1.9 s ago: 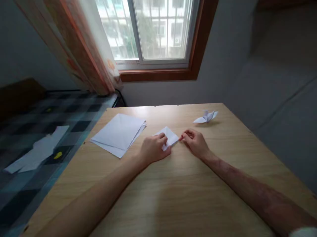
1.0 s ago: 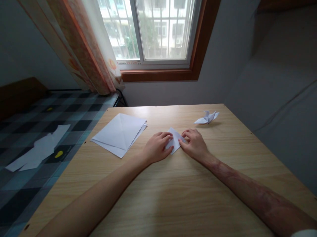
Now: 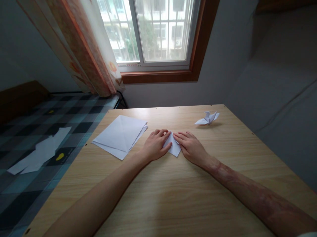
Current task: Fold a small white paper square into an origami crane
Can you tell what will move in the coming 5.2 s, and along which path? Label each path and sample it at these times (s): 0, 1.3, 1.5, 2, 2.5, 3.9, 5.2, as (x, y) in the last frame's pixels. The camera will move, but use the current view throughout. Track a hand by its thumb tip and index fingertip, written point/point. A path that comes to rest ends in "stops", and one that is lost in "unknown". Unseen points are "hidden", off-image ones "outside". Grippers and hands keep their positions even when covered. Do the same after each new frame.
right hand: (180, 144)/(170, 136) (179, 147)/(170, 138) (178, 147)/(170, 138) (178, 147)/(171, 138) (179, 145)/(175, 141) (179, 147)/(171, 142) (176, 149)/(171, 138)

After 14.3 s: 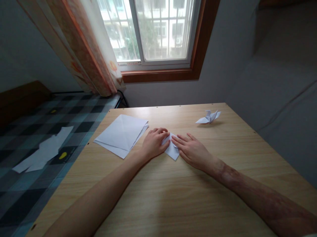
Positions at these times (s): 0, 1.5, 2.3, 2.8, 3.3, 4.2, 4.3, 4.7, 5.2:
left hand: (169, 140)/(171, 137) (173, 145)/(172, 137) (173, 145)/(171, 137) (172, 144)/(175, 145) stops
right hand: (179, 150)/(170, 141) (181, 145)/(175, 144) (182, 149)/(175, 137) (180, 145)/(178, 140) (181, 145)/(178, 146) (181, 146)/(179, 141) (181, 146)/(180, 141) (181, 146)/(178, 135) (182, 144)/(176, 135)

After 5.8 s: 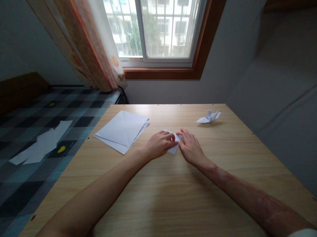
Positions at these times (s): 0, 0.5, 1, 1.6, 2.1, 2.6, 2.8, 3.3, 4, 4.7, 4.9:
left hand: (171, 145)/(178, 145) (170, 144)/(178, 145) (170, 144)/(179, 145) (169, 141)/(167, 136) (172, 146)/(175, 142) (173, 147)/(175, 141) (173, 147)/(176, 140) (169, 141)/(171, 139) (171, 140)/(174, 136) stops
right hand: (182, 142)/(176, 134) (183, 143)/(178, 134) (184, 138)/(178, 134) (179, 140)/(177, 140) (180, 140)/(175, 137) (179, 140)/(175, 136) (179, 140)/(175, 136) (176, 149)/(173, 137) (180, 147)/(169, 138) stops

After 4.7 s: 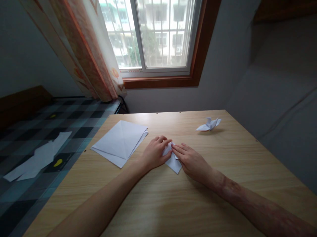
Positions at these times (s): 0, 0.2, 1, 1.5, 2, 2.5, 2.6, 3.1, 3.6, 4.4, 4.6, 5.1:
left hand: (171, 151)/(174, 143) (171, 151)/(175, 144) (172, 151)/(174, 146) (172, 151)/(175, 145) (171, 152)/(173, 144) (171, 152)/(174, 144) (171, 152)/(174, 144) (171, 151)/(175, 146) (171, 151)/(175, 149) (170, 151)/(175, 149) (172, 154)/(174, 154) (170, 154)/(174, 154)
right hand: (182, 159)/(169, 150) (182, 158)/(170, 150) (181, 158)/(169, 150) (179, 159)/(170, 151) (179, 163)/(171, 153) (183, 171)/(176, 155) (183, 171)/(175, 155) (182, 172)/(174, 155) (185, 169)/(177, 154) (184, 171)/(175, 155) (184, 171)/(174, 156) (189, 168)/(180, 166)

